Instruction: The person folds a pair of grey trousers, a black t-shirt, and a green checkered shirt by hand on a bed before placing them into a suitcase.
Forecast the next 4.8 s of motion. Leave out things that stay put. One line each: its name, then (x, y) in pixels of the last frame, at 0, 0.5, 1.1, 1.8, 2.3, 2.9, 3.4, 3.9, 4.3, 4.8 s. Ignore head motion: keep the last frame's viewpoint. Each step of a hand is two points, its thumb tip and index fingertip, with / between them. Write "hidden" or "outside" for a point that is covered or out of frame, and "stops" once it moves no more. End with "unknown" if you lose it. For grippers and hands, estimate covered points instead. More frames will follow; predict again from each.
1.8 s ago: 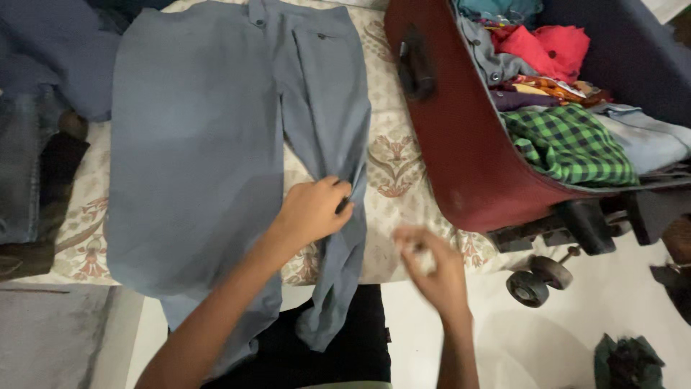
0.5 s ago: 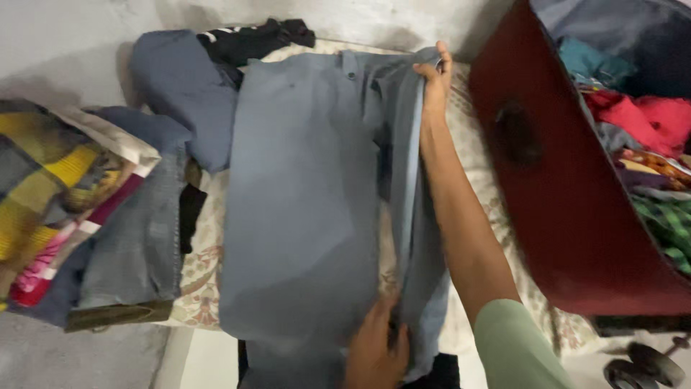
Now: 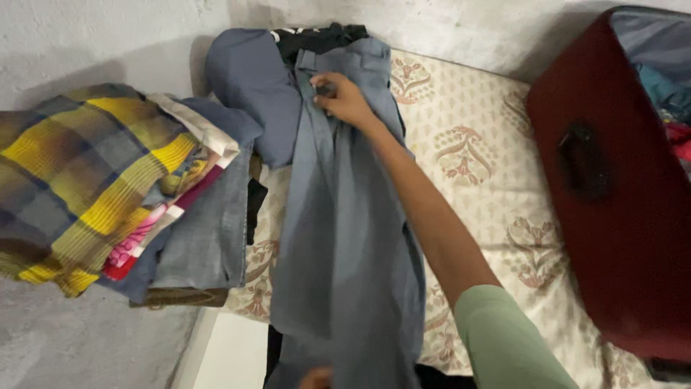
grey trousers: (345, 221) (344, 244) (348, 258) (348, 275) (339, 238) (344, 254) (358, 290) (353, 296) (345, 289) (346, 295)
left hand: (353, 376)/(347, 359) outside outside (325, 363)/(303, 339) outside/(253, 374) outside/(280, 387) outside outside outside outside
right hand: (313, 99)/(311, 78) (374, 329)/(372, 299) outside/(364, 387) outside outside/(390, 383) outside outside outside outside outside

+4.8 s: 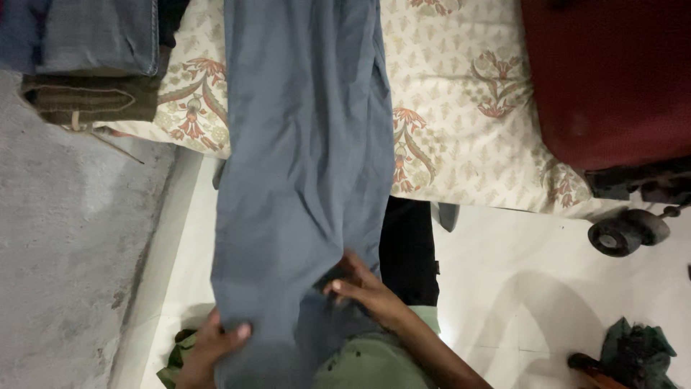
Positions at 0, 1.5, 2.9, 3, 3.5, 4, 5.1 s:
grey trousers: (306, 135) (324, 104) (323, 77) (321, 79) (319, 117) (326, 132) (335, 163)
left hand: (254, 308)/(257, 295) outside (354, 85)/(347, 39) (341, 112)/(333, 64) (292, 177)/(268, 136) (284, 264)/(279, 246) (281, 361)/(279, 336)
right hand: (337, 284)/(337, 256) outside outside (372, 53)/(374, 20) (386, 174)/(386, 160) (347, 270)/(390, 221) (424, 353)/(406, 331)

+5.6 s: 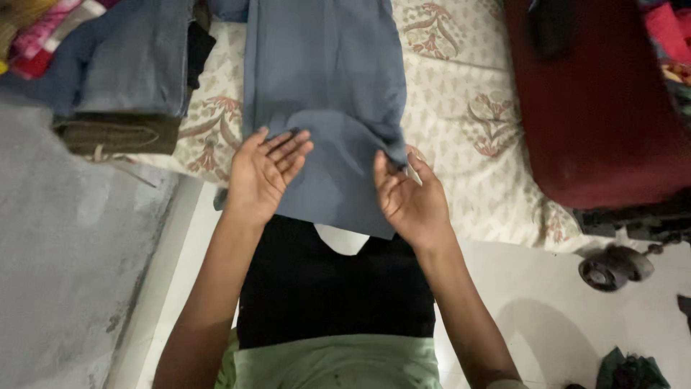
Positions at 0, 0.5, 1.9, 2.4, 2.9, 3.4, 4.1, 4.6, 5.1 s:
grey trousers: (326, 92) (331, 121) (336, 180) (341, 107) (344, 110) (340, 100) (349, 101) (348, 94) (341, 84)
left hand: (264, 133)/(283, 136) (285, 250)/(259, 226) (260, 347)/(225, 294) (251, 141)/(250, 124) (312, 191)/(297, 160) (341, 188)/(328, 143) (342, 40)/(338, 8) (337, 33)/(331, 9) (271, 204)/(282, 174)
right hand: (412, 156)/(385, 155) (394, 268)/(421, 241) (456, 342)/(445, 295) (434, 178)/(428, 159) (399, 191)/(391, 170) (361, 210)/(357, 175) (364, 42)/(367, 17) (377, 39)/(374, 25) (403, 223)/(396, 200)

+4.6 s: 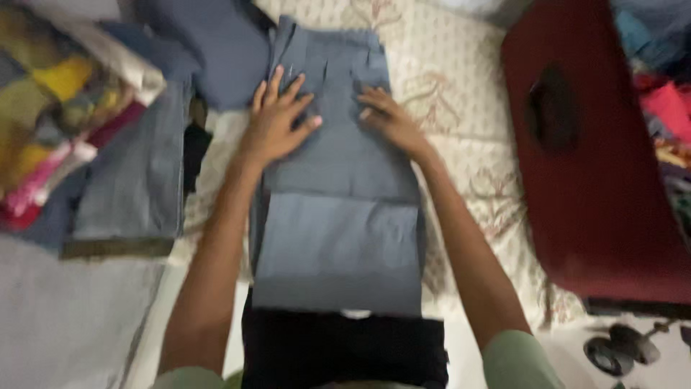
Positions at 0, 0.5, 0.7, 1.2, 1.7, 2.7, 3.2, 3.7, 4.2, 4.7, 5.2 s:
grey trousers: (337, 173) (327, 183) (326, 188) (325, 299) (332, 206) (332, 209) (327, 268) (321, 227) (324, 235) (325, 234) (332, 231)
left hand: (320, 120)/(312, 92) (265, 309)/(273, 280) (261, 300)/(266, 274) outside (278, 229)/(260, 230) (288, 314)/(295, 270) (266, 337)/(265, 325) (251, 188)/(222, 181) (286, 289)/(257, 246) (238, 280)/(253, 261) (342, 241)/(329, 194)
right hand: (363, 112)/(360, 94) (403, 316)/(394, 298) (405, 307)/(398, 287) (449, 383)/(451, 387) (406, 214)/(415, 205) (401, 309)/(393, 265) (431, 325)/(433, 310) (380, 172)/(384, 167) (399, 262)/(423, 219) (415, 268)/(420, 268) (348, 249)/(353, 205)

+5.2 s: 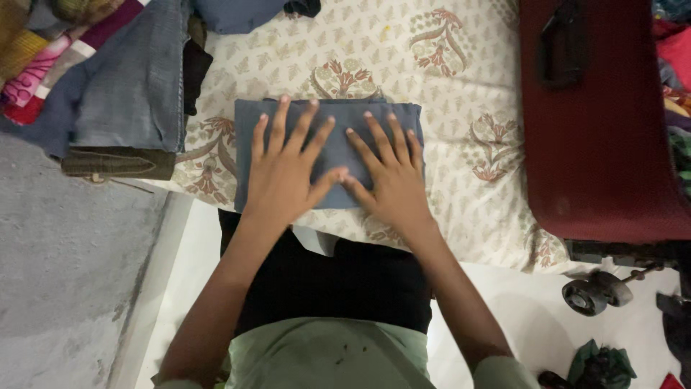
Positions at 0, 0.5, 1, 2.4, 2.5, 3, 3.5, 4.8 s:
grey trousers: (329, 153) (328, 163) (338, 159) (54, 2) (41, 5) outside outside outside
left hand: (339, 166)/(327, 118) (287, 170)/(251, 131) (281, 166)/(246, 147) outside outside outside (148, 82)/(89, 7) outside
right hand: (345, 178)/(350, 132) (378, 175)/(406, 132) (404, 165)/(411, 149) outside outside outside (317, 109)/(308, 66) (322, 7)/outside

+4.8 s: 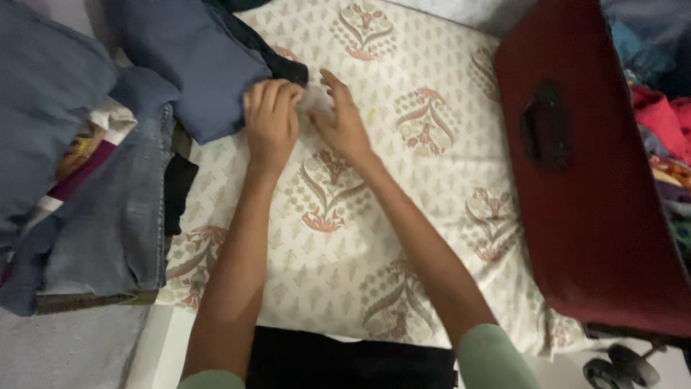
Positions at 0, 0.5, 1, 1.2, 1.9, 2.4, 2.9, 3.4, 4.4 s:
black t-shirt: (259, 49) (285, 33) (429, 118) (429, 172) (395, 216) (390, 253) (382, 334) (382, 142) (367, 161)
left hand: (294, 98)/(296, 91) (282, 93)/(263, 70) (277, 96)/(257, 71) (295, 109)/(282, 75) (222, 270)/(222, 267) (277, 330)/(265, 292) (167, 380)/(180, 355) outside/(289, 18) (232, 193)/(239, 199)
right hand: (314, 110)/(323, 72) (369, 67)/(370, 47) (587, 162)/(581, 139) (535, 250)/(525, 232) (581, 367)/(596, 314) outside/(596, 352) (642, 374)/(648, 339) (583, 57)/(585, 55) (529, 246)/(514, 256)

